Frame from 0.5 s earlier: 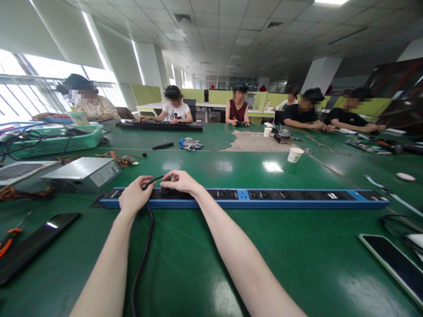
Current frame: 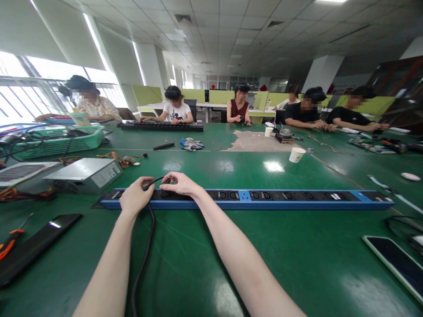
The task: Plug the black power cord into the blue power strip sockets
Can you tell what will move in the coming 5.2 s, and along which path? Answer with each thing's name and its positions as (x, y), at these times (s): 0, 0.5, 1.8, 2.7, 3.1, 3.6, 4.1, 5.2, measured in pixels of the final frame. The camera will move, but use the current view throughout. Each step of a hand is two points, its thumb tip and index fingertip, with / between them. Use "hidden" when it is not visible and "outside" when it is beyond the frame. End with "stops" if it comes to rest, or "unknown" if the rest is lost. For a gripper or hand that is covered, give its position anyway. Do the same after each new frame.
black power cord with plug: (166, 188) (167, 190) (179, 187) (179, 189) (179, 190) (182, 177) (204, 186) (220, 192)
left hand: (157, 184)/(153, 180) (157, 184)/(154, 180) (160, 182)/(157, 183) (160, 182)/(158, 185) (160, 182)/(157, 185) (160, 182)/(158, 185) (182, 165)/(190, 170) (202, 187)/(201, 187)
right hand: (160, 189)/(163, 183) (161, 183)/(163, 180) (175, 180)/(177, 178) (174, 185)/(176, 181) (175, 184)/(177, 183) (179, 173)/(180, 172) (200, 178)/(195, 173) (218, 187)/(220, 185)

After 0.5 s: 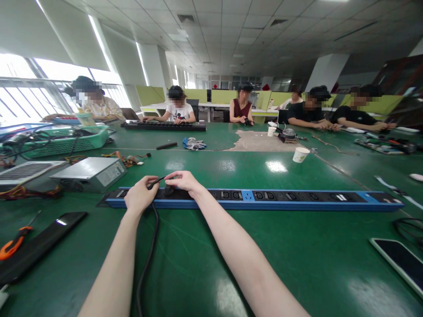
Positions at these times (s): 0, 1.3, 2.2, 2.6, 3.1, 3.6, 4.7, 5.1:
black power cord with plug: (169, 189) (181, 186) (181, 189) (182, 189) (184, 177) (207, 186) (223, 192) (218, 195)
left hand: (159, 183)/(157, 179) (163, 181)/(160, 183) (163, 181)/(160, 184) (163, 181)/(160, 184) (162, 181)/(161, 184) (185, 164)/(193, 169) (204, 186)/(203, 187) (204, 187)/(204, 188)
right hand: (164, 182)/(166, 179) (177, 179)/(179, 178) (177, 184)/(179, 180) (178, 184)/(180, 182) (182, 172)/(183, 171) (203, 177)/(198, 172) (221, 187)/(223, 185) (218, 188)/(219, 186)

